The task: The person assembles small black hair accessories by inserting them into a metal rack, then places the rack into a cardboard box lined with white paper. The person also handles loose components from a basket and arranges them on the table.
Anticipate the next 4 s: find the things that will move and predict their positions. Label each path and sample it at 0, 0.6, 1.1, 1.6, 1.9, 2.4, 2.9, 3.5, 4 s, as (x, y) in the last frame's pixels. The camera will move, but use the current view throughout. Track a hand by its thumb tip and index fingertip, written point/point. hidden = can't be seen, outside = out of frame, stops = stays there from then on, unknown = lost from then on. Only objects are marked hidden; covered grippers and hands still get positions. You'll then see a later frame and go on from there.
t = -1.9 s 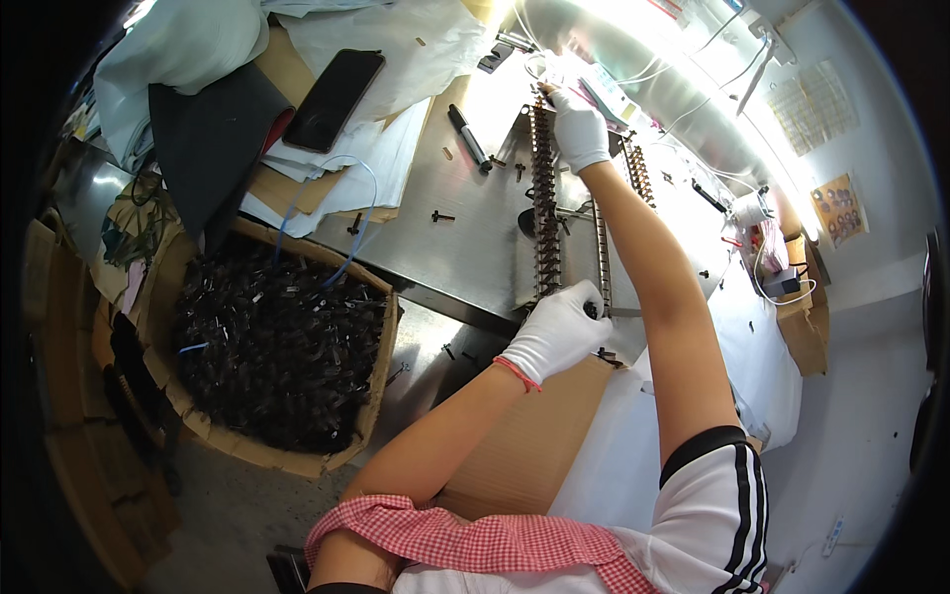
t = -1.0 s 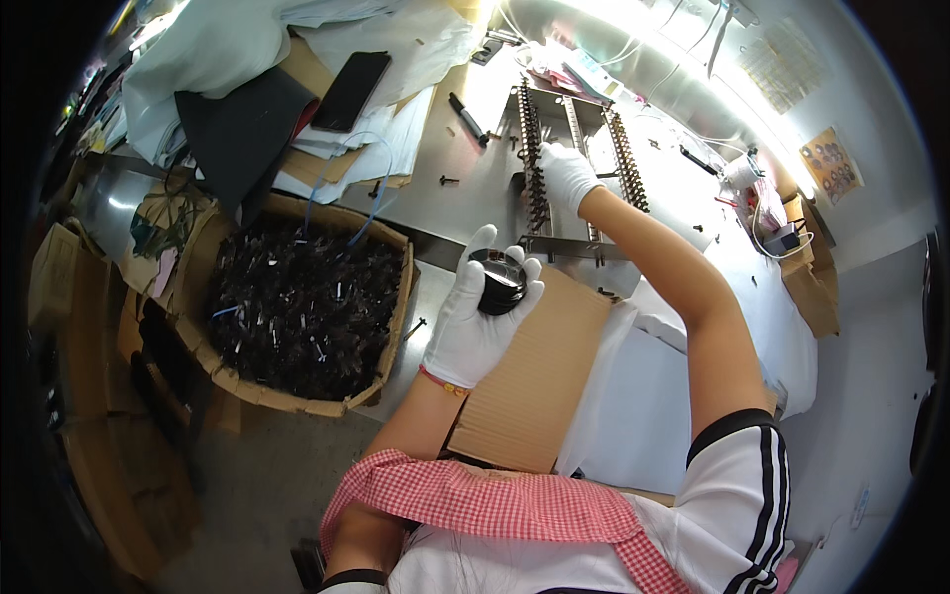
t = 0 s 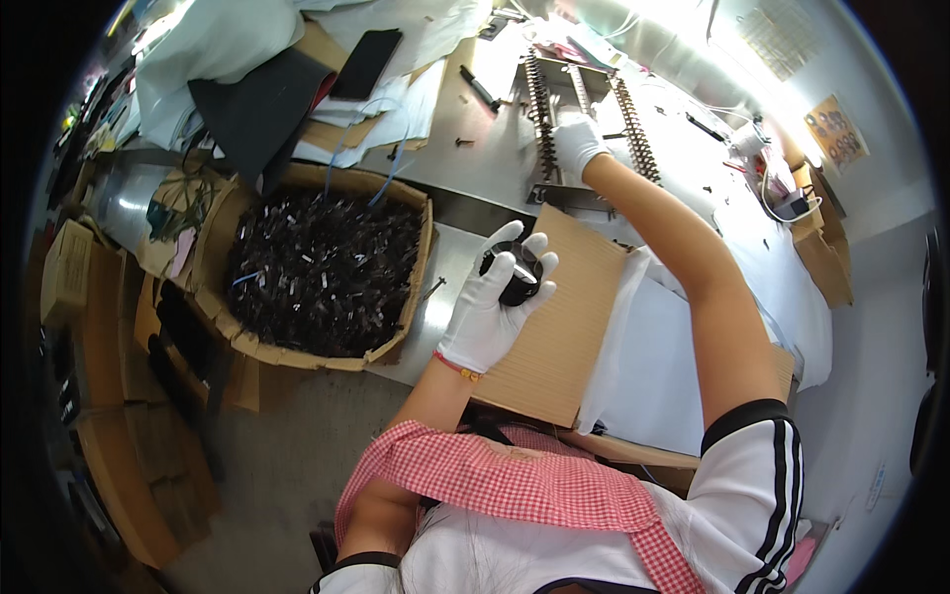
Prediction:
stack of dark lenses: (514, 275) (481, 271) (401, 302) (347, 309) (327, 266) (404, 285) (724, 406) (715, 442) (712, 448)
loose dark lens: hidden (487, 212) (433, 248) hidden hidden hidden hidden hidden hidden
left hand: (494, 251)/(515, 228) (457, 233)/(487, 225) (388, 268)/(421, 233) (349, 280)/(363, 260) (326, 275)/(323, 237) (377, 252)/(403, 231) (679, 410)/(691, 377) (686, 441)/(698, 427) (686, 447)/(700, 432)
right hand: (557, 145)/(564, 145) (519, 204)/(512, 190) (458, 254)/(442, 241) (367, 261)/(355, 253) (358, 254)/(357, 248) (427, 310)/(433, 250) (705, 415)/(711, 394) (711, 451)/(712, 431) (706, 453)/(714, 443)

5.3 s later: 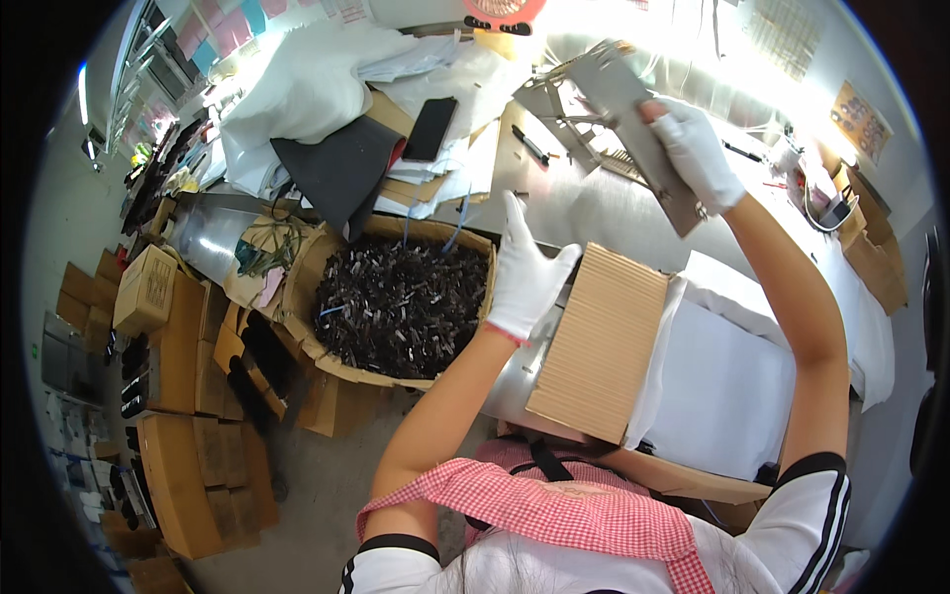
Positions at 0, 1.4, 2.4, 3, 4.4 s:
empty metal rack: (612, 131) (380, 300) (563, 305) (536, 171) hidden
left hand: (570, 247)/(506, 196) (368, 316)/(367, 255) (529, 348)/(525, 250) (447, 220)/(471, 132) (341, 436)/(351, 427)
right hand: (642, 114)/(632, 121) (599, 190)/(594, 185) (857, 347)/(855, 344) (633, 197)/outside (302, 42)/(262, 27)

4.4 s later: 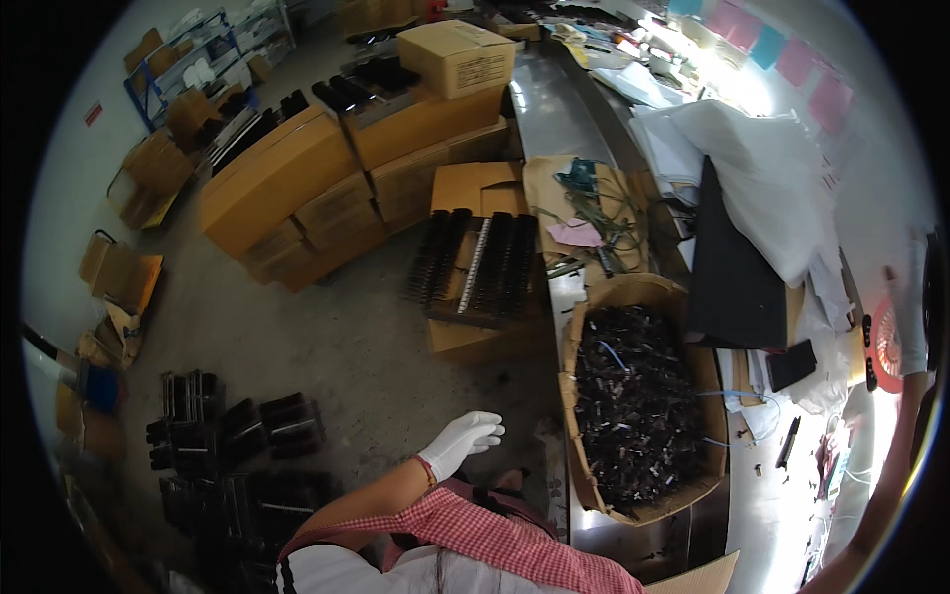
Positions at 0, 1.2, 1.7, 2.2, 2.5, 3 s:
metal rack full of dark lenses: (365, 86) (365, 86) (362, 89) (365, 163) (362, 244) (367, 481)
left hand: (488, 422)/(497, 420) (268, 337)/(276, 336) (265, 318)/(273, 319) (285, 269)/(294, 270) (343, 275)/(359, 262) (447, 467)/(491, 484)
right hand: (872, 259)/(886, 215) (394, 114)/(401, 122) (395, 109)/(396, 118) (413, 237)/(407, 230) (372, 359)/(390, 343) outside/(436, 549)

